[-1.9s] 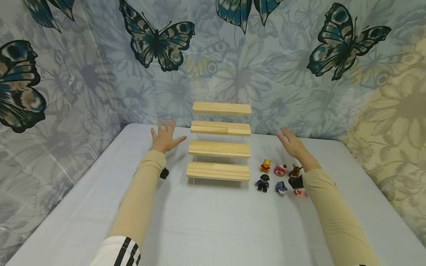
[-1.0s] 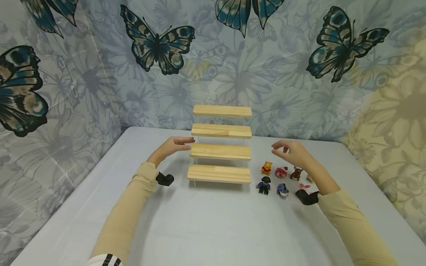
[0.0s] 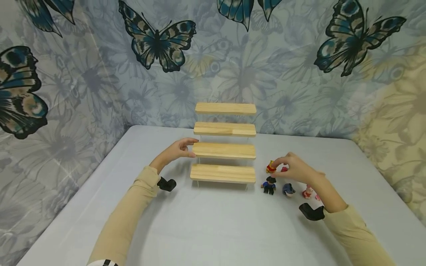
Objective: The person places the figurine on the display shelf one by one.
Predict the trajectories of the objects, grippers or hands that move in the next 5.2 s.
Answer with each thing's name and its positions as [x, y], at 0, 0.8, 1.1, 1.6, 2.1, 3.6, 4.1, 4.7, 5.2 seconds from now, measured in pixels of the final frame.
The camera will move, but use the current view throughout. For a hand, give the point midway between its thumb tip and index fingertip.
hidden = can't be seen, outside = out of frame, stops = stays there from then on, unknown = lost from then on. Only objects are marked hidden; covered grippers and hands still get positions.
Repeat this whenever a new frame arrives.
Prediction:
toy person in blue jacket and black cap: [270, 185] [270, 185] [270, 185] [269, 186] [269, 185] [267, 175] [271, 167] [261, 155] [254, 146]
right hand: [278, 172] [279, 182] [278, 182] [278, 182] [276, 182] [277, 169] [281, 159] [270, 147] [263, 139]

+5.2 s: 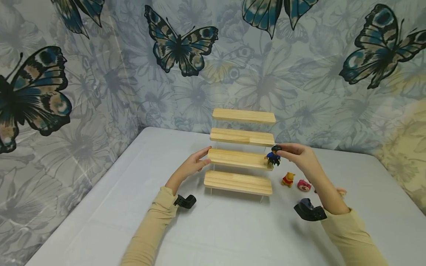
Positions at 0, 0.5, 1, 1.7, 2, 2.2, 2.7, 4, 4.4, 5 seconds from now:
toy person in blue jacket and black cap: [274, 156] [270, 151] [266, 144] [253, 136] [251, 132] [249, 129] [244, 120] [225, 108] stops
right hand: [284, 148] [280, 143] [275, 137] [262, 127] [260, 123] [258, 120] [253, 113] [233, 101] stops

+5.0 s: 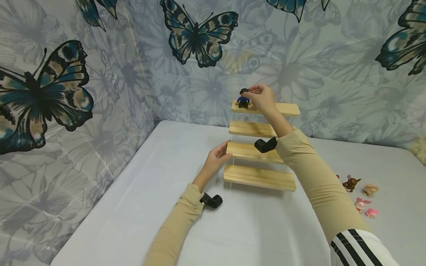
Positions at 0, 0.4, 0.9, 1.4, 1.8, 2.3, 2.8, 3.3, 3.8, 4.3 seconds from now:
right hand: [252, 91] [260, 89] [288, 97] [332, 132] [342, 174] [341, 188] [342, 197] [342, 201] stops

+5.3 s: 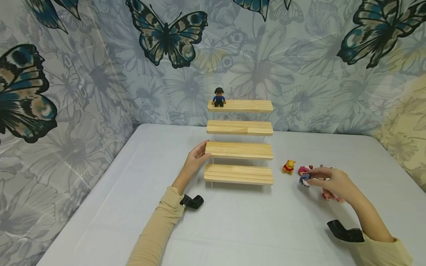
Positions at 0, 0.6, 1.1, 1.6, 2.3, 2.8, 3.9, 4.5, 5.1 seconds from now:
blue shark figurine: [305, 180] [304, 173] [300, 164] [294, 155] [281, 135] [269, 126] [249, 108] [238, 101] [235, 101]
right hand: [314, 177] [313, 169] [310, 161] [302, 151] [290, 131] [277, 121] [256, 102] [244, 93] [241, 94]

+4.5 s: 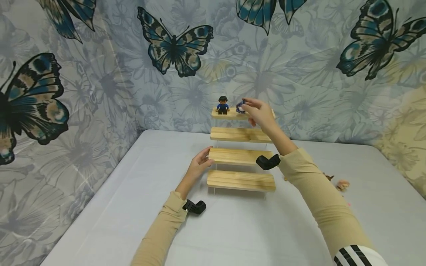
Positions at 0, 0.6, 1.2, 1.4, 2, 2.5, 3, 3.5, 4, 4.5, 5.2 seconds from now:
right hand: [247, 101] [244, 102] [244, 103] [245, 102] [260, 102] [269, 108] [275, 115] [286, 125] [294, 139] [304, 151] [323, 165]

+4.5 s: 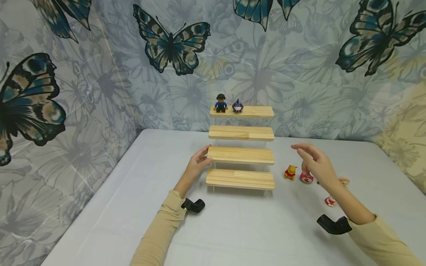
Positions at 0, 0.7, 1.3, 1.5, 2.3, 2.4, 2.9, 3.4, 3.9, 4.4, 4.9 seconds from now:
pink Piglet figurine: [331, 200] [331, 200] [331, 200] [331, 200] [331, 200] [331, 200] [331, 200] [331, 197] [329, 194] [323, 182] [316, 173]
right hand: [302, 149] [323, 162] [333, 176] [335, 180] [338, 180] [338, 181] [337, 190] [339, 194] [338, 190] [332, 179] [323, 168]

